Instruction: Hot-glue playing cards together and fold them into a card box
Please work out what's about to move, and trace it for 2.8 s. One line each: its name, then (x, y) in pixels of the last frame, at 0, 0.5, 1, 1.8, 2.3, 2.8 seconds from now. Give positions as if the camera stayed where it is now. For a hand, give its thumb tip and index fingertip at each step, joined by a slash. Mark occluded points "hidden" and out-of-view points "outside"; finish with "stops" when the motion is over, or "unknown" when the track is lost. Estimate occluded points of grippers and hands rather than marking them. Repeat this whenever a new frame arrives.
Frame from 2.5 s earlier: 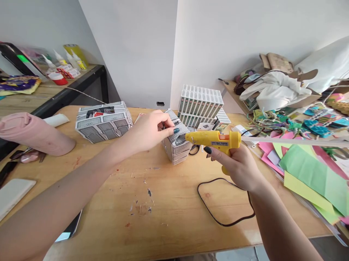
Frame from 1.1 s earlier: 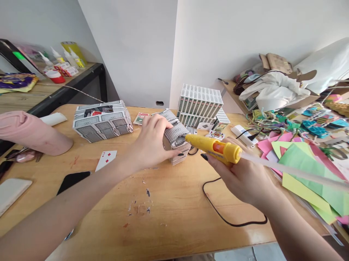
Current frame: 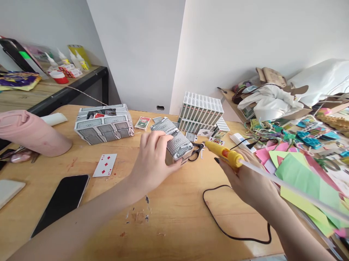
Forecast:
yellow hot glue gun: (226, 156) (225, 157) (210, 152) (191, 134) (183, 133) (184, 133)
open playing-card box: (173, 141) (171, 145) (170, 153) (168, 164) (162, 167) (162, 168)
left hand: (178, 155)/(176, 139) (187, 162)/(177, 147) (157, 161)/(167, 158) (159, 172)/(158, 156) (150, 167)/(157, 152) (152, 168)/(159, 153)
right hand: (222, 159)/(229, 166) (221, 155)/(212, 149) (210, 151)/(198, 148) (184, 135)/(176, 137) (175, 134)/(170, 138) (176, 134)/(170, 137)

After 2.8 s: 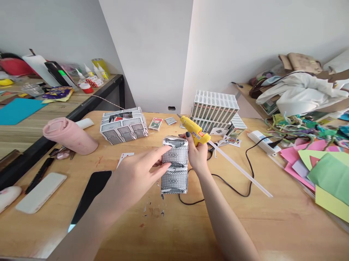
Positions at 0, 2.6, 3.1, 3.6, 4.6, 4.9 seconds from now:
yellow hot glue gun: (195, 132) hidden (250, 132) (231, 143) (200, 163) (200, 163)
open playing-card box: (174, 165) (177, 163) (175, 150) (175, 149) stops
left hand: (165, 165)/(171, 151) (168, 163)/(174, 154) (167, 146)/(168, 135) (168, 143)/(167, 133) (168, 142)/(168, 131) (164, 142)/(168, 130)

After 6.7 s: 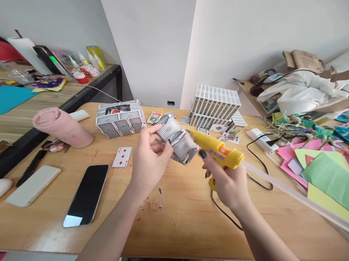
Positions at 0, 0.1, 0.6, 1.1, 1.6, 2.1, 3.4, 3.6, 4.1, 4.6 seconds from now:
yellow hot glue gun: (219, 154) (234, 150) (219, 159) (216, 163) (228, 165) (235, 164) (238, 157) stops
open playing-card box: (176, 138) (175, 139) (179, 149) (182, 147) (180, 143) (178, 145) (168, 144) (168, 143) (166, 145) (173, 143)
left hand: (171, 142)/(161, 128) (169, 142)/(160, 127) (170, 149)/(158, 124) (181, 161)/(178, 142) (179, 163)/(179, 144) (172, 162)/(174, 143) (167, 167)/(173, 169) (160, 165)/(166, 163) (145, 172)/(140, 179) (141, 164)/(137, 161)
right hand: (204, 153)/(206, 161) (217, 148)/(216, 151) (206, 158)/(202, 152) (202, 161)/(196, 156) (213, 164)/(210, 164) (222, 162)/(222, 160) (233, 162)/(232, 159) (237, 165)/(241, 166) (188, 160)/(182, 152) (178, 149)/(177, 151)

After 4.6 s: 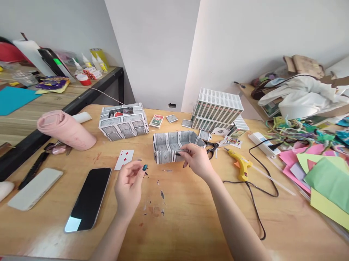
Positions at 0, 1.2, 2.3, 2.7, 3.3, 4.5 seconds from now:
open playing-card box: (176, 146) (180, 144) (180, 150) (182, 152) (180, 156) (181, 153)
left hand: (145, 169)/(140, 165) (172, 157)/(162, 138) (176, 156)/(179, 142) (178, 165)/(178, 142) (187, 178)/(190, 178) (196, 169)/(199, 157)
right hand: (181, 153)/(180, 155) (186, 144)/(185, 147) (185, 157)/(179, 144) (190, 160)/(184, 144) (201, 171)/(202, 157) (200, 173)/(201, 157)

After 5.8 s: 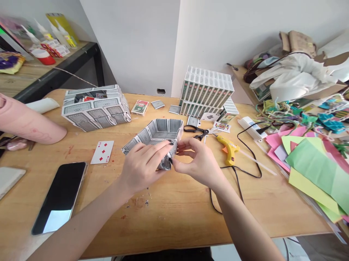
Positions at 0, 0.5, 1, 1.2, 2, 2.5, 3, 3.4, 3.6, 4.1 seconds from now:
left hand: (170, 160)/(175, 147) (169, 158)/(172, 146) (170, 158)/(172, 148) (169, 159)/(170, 148) (169, 160)/(171, 150) (166, 158)/(168, 147) (168, 158)/(168, 145) (169, 158)/(169, 146) (170, 159)/(171, 147) (171, 161)/(173, 151)
right hand: (173, 161)/(177, 148) (171, 160)/(176, 146) (171, 161)/(176, 146) (170, 161)/(176, 147) (172, 161)/(176, 151) (171, 160)/(175, 147) (170, 162)/(174, 146) (171, 160)/(174, 148) (172, 160)/(175, 149) (174, 162)/(181, 156)

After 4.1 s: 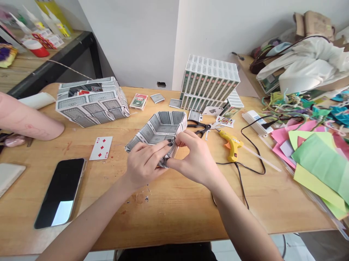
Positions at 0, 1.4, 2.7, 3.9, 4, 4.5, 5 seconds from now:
open playing-card box: (159, 136) (159, 134) (160, 131) (161, 133) (160, 132) (154, 129) (145, 132)
left hand: (171, 158)/(172, 148) (166, 155)/(166, 143) (167, 151)/(157, 136) (167, 156)/(152, 139) (167, 157)/(149, 140) (147, 147)/(147, 131) (138, 155)/(140, 139)
right hand: (173, 159)/(181, 153) (170, 157)/(173, 151) (166, 152)/(169, 141) (164, 154)/(167, 145) (163, 156)/(165, 145) (161, 151)/(161, 142) (153, 153)/(155, 140)

